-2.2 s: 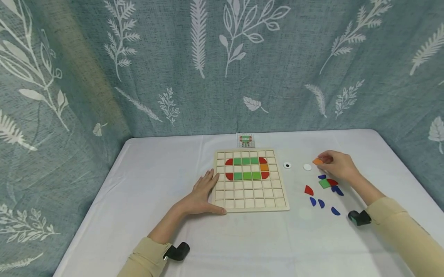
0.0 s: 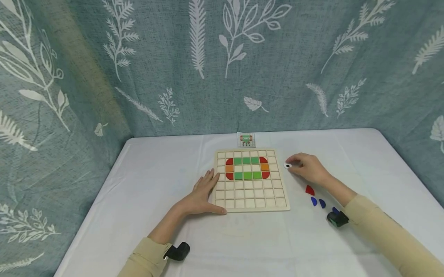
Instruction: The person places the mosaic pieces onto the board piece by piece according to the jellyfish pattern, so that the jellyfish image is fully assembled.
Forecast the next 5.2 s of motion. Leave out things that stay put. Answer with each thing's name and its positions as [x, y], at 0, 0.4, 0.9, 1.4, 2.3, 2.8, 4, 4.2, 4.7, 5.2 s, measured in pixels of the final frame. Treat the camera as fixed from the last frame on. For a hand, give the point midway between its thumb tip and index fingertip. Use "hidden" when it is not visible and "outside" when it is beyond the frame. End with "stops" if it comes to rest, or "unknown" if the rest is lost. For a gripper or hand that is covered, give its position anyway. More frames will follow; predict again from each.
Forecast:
round white eye tile: [287, 165] [285, 163] [255, 167] stops
round white eye tile: [307, 167] [307, 167] [307, 167] [305, 167] [301, 167] [295, 170] [238, 168] stops
right hand: [277, 165] [272, 162] [246, 168] [269, 162] [289, 162] [282, 168] [228, 168] [240, 163] [300, 174] [311, 182]

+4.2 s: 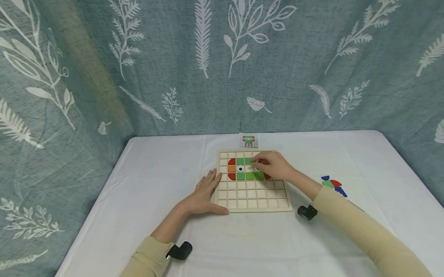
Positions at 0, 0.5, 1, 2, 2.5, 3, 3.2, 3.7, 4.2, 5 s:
green square tile: [327, 184] [327, 184] [327, 183] [282, 183] [251, 184] stops
red quarter-circle tile: [336, 183] [336, 183] [336, 183] [336, 183] [336, 183] [336, 183] [334, 183] [327, 183] [324, 183] [263, 183]
right hand: [243, 163] [302, 175] [314, 183] [272, 183] [241, 186] [279, 177] [306, 174] [314, 182] [310, 183] [251, 184]

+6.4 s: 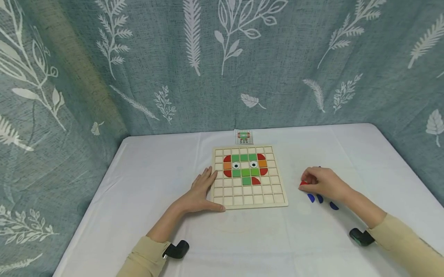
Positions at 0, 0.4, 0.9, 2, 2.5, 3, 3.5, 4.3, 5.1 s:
red quarter-circle tile: [304, 183] [301, 184] [299, 185] [251, 180] [237, 182] stops
blue semicircle tile: [318, 169] [318, 169] [318, 169] [318, 169] [318, 169] [318, 169] [317, 169] [298, 171] [256, 188]
right hand: [289, 184] [290, 183] [287, 181] [243, 180] [229, 183] [251, 174] [307, 167] [285, 170] [244, 189]

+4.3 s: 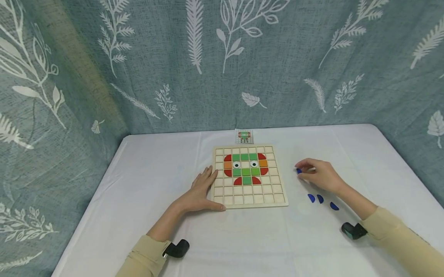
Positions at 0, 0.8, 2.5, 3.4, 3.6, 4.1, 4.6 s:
blue semicircle tile: [299, 171] [256, 187] stops
blue semicircle tile: [312, 198] hidden [259, 198] stops
blue semicircle tile: [329, 186] [329, 186] [329, 186] [329, 183] [326, 185] [312, 185] [285, 184]
right hand: [286, 170] [245, 189] [248, 198] [312, 182] [312, 184] [299, 185] [272, 185]

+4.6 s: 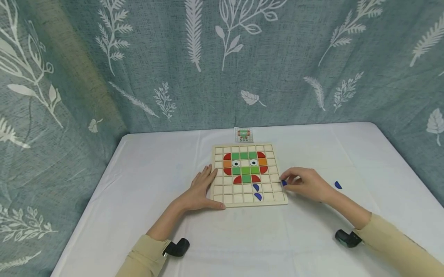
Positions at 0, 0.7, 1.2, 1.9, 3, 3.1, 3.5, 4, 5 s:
blue semicircle tile: [284, 182] [247, 187] stops
blue semicircle tile: [338, 185] [338, 185] [338, 185] [326, 183] [254, 196] [251, 197] stops
blue semicircle tile: [320, 196] [320, 196] [320, 196] [320, 196] [320, 196] [320, 196] [320, 196] [313, 196] [302, 195]
right hand: [272, 183] [236, 187] [274, 177] [313, 183] [242, 196] [239, 196] [240, 194] [291, 190] [287, 194]

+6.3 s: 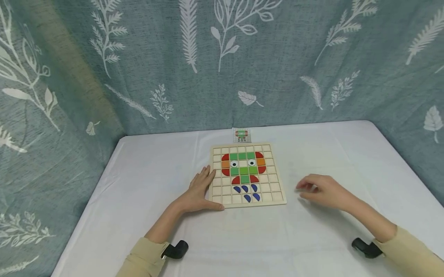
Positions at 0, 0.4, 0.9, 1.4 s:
blue semicircle tile: hidden [331, 202] [314, 198] [308, 198]
right hand: [286, 190] [314, 201] [299, 197] [292, 197]

